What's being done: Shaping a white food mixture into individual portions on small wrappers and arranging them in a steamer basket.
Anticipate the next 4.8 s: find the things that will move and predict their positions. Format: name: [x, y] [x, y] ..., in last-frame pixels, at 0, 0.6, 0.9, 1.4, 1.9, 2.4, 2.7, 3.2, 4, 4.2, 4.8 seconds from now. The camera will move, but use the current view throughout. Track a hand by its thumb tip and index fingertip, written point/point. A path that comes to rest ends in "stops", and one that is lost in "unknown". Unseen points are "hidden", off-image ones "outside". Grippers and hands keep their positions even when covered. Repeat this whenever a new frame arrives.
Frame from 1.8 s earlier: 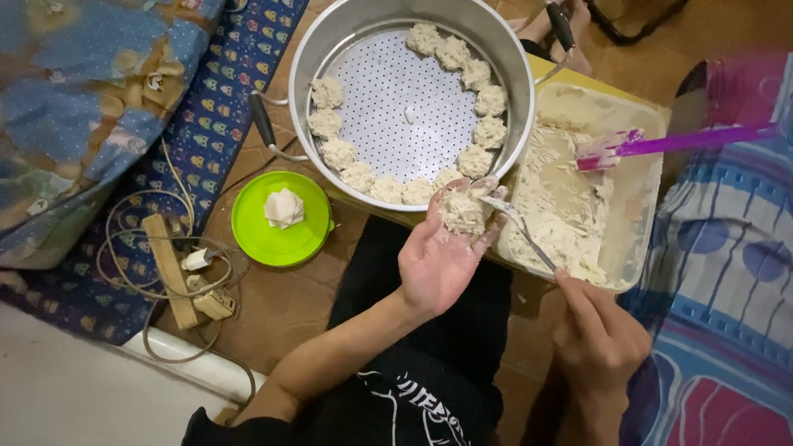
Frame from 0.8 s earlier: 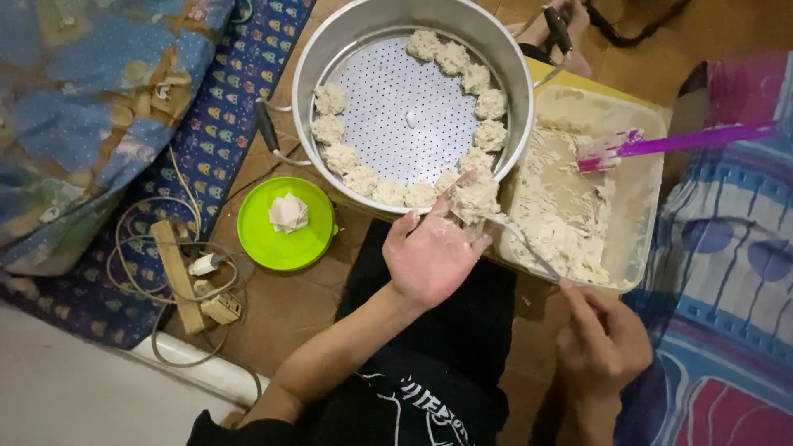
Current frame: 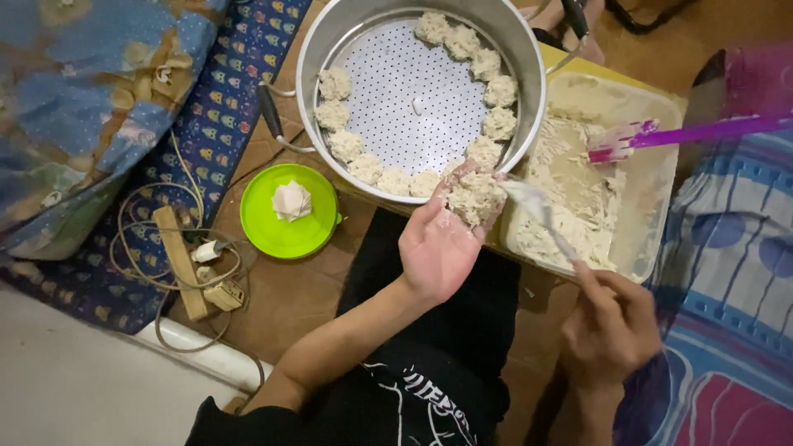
metal fork: [551, 229] [537, 235] [534, 234] [556, 247] [550, 240] [517, 249] [543, 237] [534, 237] [536, 238] [538, 245] [547, 224]
left hand: [443, 203]/[470, 159] [443, 205]/[472, 164] [445, 205]/[472, 163] [438, 199]/[467, 157] [437, 210]/[470, 168] [432, 209]/[466, 163] [434, 213]/[444, 174] [431, 214]/[459, 166] [427, 205]/[456, 167] [430, 200]/[456, 154] [440, 203]/[465, 159]
right hand: [588, 281]/[584, 264] [587, 295]/[577, 269] [574, 288]/[571, 267] [597, 301]/[593, 284] [594, 301]/[594, 281] [564, 301]/[557, 279] [586, 292]/[582, 275] [581, 285]/[576, 270] [584, 290]/[577, 274] [589, 297]/[583, 279] [589, 277]/[588, 258]

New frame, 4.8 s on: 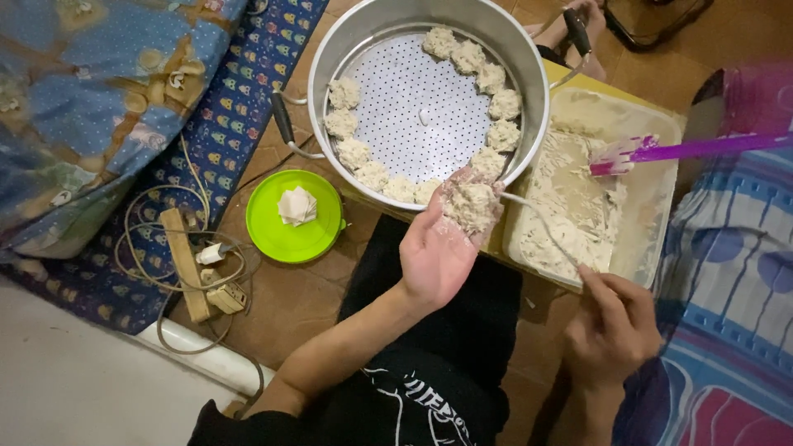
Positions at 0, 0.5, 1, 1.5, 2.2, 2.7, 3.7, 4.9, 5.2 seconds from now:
metal fork: [549, 232] [569, 224] [595, 221] [583, 216] [526, 262] [535, 265] [541, 255] [528, 270] [555, 254]
white dumpling on a wrapper: [470, 206] [472, 210] [466, 246] [478, 249] [481, 246] [477, 250] [471, 232] [481, 207] [483, 213]
left hand: [444, 209]/[469, 166] [448, 208]/[471, 173] [449, 233]/[468, 206] [458, 236]/[484, 218] [451, 217]/[491, 211] [444, 220]/[486, 218] [446, 218]/[482, 203] [436, 214]/[476, 174] [440, 219]/[458, 202]
right hand: [590, 285]/[589, 266] [606, 263]/[604, 257] [619, 231]/[621, 229] [608, 222]/[615, 223] [558, 278]/[557, 277] [563, 281]/[565, 273] [581, 291]/[584, 279] [567, 300]/[569, 286] [596, 294]/[600, 284]

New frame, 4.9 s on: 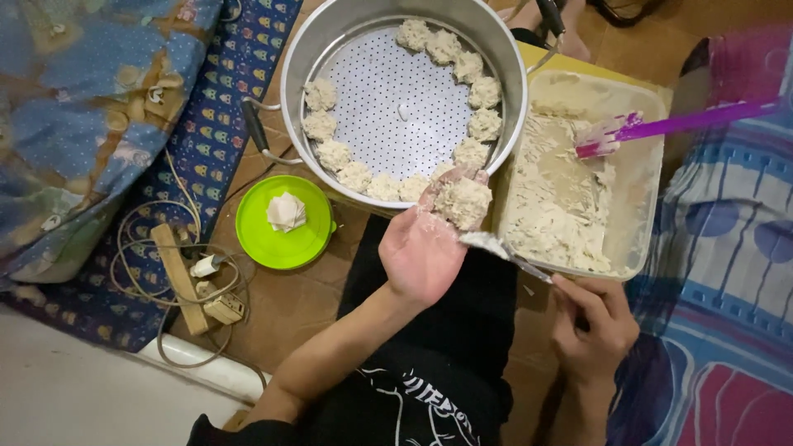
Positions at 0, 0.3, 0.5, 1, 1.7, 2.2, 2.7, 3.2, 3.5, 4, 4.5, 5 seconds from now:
metal fork: [519, 261] [545, 243] [529, 258] [534, 238] [534, 245] [528, 235] [519, 245] [503, 251] [532, 237] [509, 248] [596, 204] [566, 199]
white dumpling on a wrapper: [462, 202] [467, 207] [451, 199] [445, 197] [438, 192] [463, 194] [457, 198] [450, 199] [465, 199] [452, 201] [443, 205] [456, 212]
left hand: [416, 212]/[456, 168] [420, 217]/[438, 198] [413, 211]/[431, 151] [407, 217]/[417, 156] [408, 209]/[420, 168] [408, 212]/[438, 182] [416, 215]/[447, 173] [410, 212]/[441, 159] [418, 213]/[443, 184] [411, 212]/[444, 166] [417, 199]/[449, 172] [432, 200]/[467, 178]
right hand: [560, 290]/[561, 275] [590, 281]/[592, 271] [569, 293]/[574, 281] [573, 278]/[579, 270] [575, 284]/[580, 275] [576, 279]/[578, 269] [567, 278]/[568, 272] [547, 285]/[548, 273] [580, 281]/[578, 270] [554, 276]/[556, 271] [633, 225]/[634, 229] [601, 207]/[599, 211]

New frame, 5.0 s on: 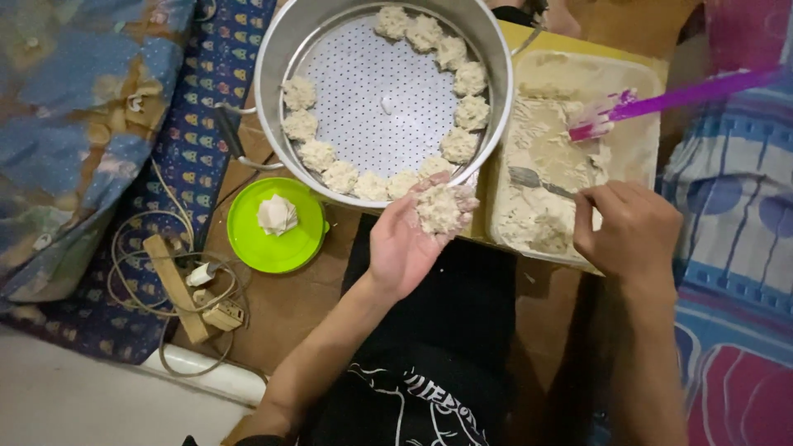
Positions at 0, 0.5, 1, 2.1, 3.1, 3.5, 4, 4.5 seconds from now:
metal fork: [554, 188] [567, 201] [572, 208] [501, 241] [504, 243] [510, 244] [527, 254] [497, 249]
white dumpling on a wrapper: [437, 209] [429, 210] [433, 214] [454, 229] [446, 226] stops
left hand: [412, 199]/[447, 174] [402, 200]/[437, 176] [409, 204]/[443, 178] [447, 216]/[465, 190] [433, 220]/[456, 188] [429, 215]/[454, 188] [425, 211]/[450, 182] [431, 218]/[458, 186]
right hand: [590, 195]/[588, 199] [610, 216]/[613, 213] [612, 224]/[616, 216] [539, 256]/[534, 249] [549, 266]/[551, 256] [559, 271]/[555, 258] [575, 277]/[577, 274] [548, 277]/[541, 261]

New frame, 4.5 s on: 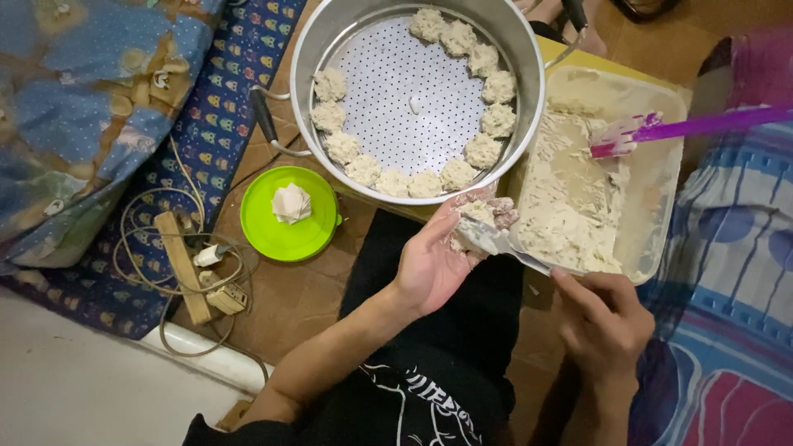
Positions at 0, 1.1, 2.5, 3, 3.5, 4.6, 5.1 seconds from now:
metal fork: [517, 254] [506, 253] [518, 248] [512, 251] [536, 239] [523, 227] [508, 238]
white dumpling on a wrapper: [476, 224] [455, 193] [460, 191] [446, 190] [457, 197] [456, 180] [431, 172]
left hand: [457, 217]/[485, 188] [417, 191]/[443, 147] [413, 198]/[455, 157] [410, 197]/[439, 147] [413, 204]/[428, 161] [410, 211]/[424, 160] [422, 175]/[428, 141]
right hand: [565, 286]/[562, 269] [549, 290]/[545, 271] [563, 283]/[562, 266] [556, 282]/[557, 270] [580, 275]/[582, 264] [567, 269]/[567, 255] [554, 273]/[554, 260]

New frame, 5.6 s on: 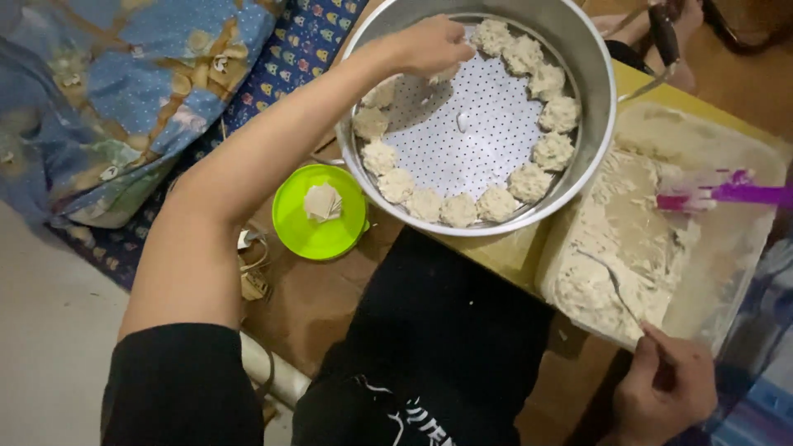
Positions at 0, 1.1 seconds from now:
white dumpling on a wrapper: [442, 67] [441, 43]
left hand: [467, 53]/[450, 58] [424, 58]/[424, 17]

